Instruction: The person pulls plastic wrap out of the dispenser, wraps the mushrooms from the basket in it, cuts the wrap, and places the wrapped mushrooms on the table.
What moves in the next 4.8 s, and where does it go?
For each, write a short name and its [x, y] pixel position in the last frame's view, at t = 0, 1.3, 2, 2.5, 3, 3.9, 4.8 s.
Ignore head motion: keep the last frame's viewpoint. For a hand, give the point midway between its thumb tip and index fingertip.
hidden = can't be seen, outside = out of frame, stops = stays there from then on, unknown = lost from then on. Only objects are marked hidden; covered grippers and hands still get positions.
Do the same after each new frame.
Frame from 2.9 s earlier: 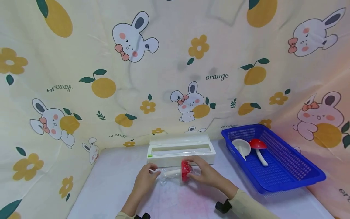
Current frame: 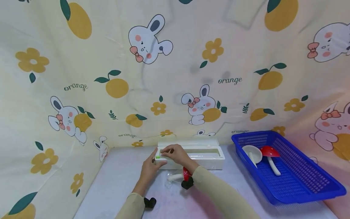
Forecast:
green cutter slider: [157, 157] [158, 157] [163, 156] [166, 157] [173, 157] [189, 157] [205, 157]
right hand: [164, 154] [162, 157] [168, 157] [171, 157] [179, 157] [195, 158] [210, 158]

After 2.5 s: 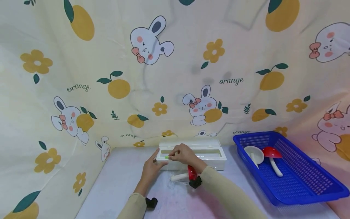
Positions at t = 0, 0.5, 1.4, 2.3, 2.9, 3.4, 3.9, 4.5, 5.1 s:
green cutter slider: [167, 157] [175, 157] [190, 157] [206, 157] [215, 157] [219, 158] [219, 158] [223, 157] [223, 157]
right hand: [172, 157] [180, 157] [196, 159] [211, 158] [220, 158] [225, 159] [225, 158] [228, 158] [221, 163]

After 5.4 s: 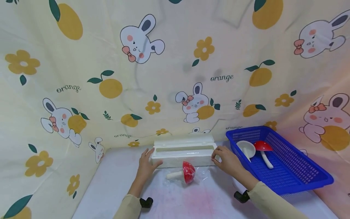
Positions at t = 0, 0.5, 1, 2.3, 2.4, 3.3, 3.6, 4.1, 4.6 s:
left hand: [161, 155] [164, 161] [171, 169] [182, 175] [182, 175] [181, 172] [181, 171] [183, 175] [182, 174]
right hand: [215, 160] [211, 165] [202, 172] [195, 174] [195, 174] [197, 171] stops

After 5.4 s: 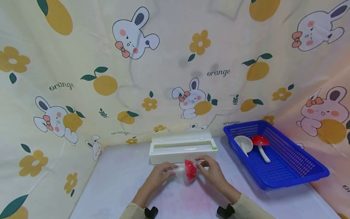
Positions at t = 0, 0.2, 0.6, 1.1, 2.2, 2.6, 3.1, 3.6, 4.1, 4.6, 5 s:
left hand: [180, 170] [179, 168] [179, 169] [175, 171] [178, 172] [176, 171] [177, 168] [181, 171] [181, 173] [181, 177] [177, 176]
right hand: [199, 162] [198, 165] [198, 166] [200, 164] [197, 167] [194, 172] stops

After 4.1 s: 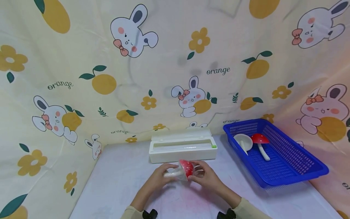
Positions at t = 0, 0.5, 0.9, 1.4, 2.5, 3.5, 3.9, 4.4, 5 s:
red-capped toy mushroom: [182, 171] [182, 173] [180, 172] [162, 166] [131, 149] [133, 151] stops
clear plastic wrap sheet: [179, 172] [179, 174] [178, 173] [160, 168] [131, 152] [133, 152] [134, 154] stops
left hand: [181, 171] [180, 176] [177, 174] [160, 169] [131, 156] [131, 156] [133, 151] [157, 148] [166, 146]
right hand: [192, 169] [193, 168] [193, 169] [201, 162] [212, 146] [212, 147] [211, 146] [211, 142] [212, 142]

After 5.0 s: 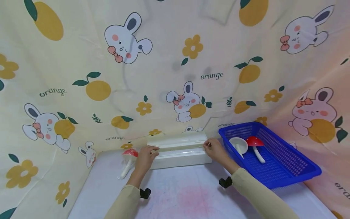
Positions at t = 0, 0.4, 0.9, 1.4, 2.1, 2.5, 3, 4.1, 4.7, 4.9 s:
clear plastic wrap sheet: [180, 151] [181, 150] [180, 149] [180, 148] [180, 147] [180, 146] [180, 143] [180, 138] [180, 134] [179, 133]
left hand: [162, 151] [163, 151] [161, 151] [159, 148] [158, 146] [158, 144] [158, 139] [157, 127] [155, 120] [155, 117]
right hand: [208, 146] [207, 146] [207, 146] [207, 145] [207, 140] [208, 137] [209, 133] [212, 122] [212, 114] [212, 112]

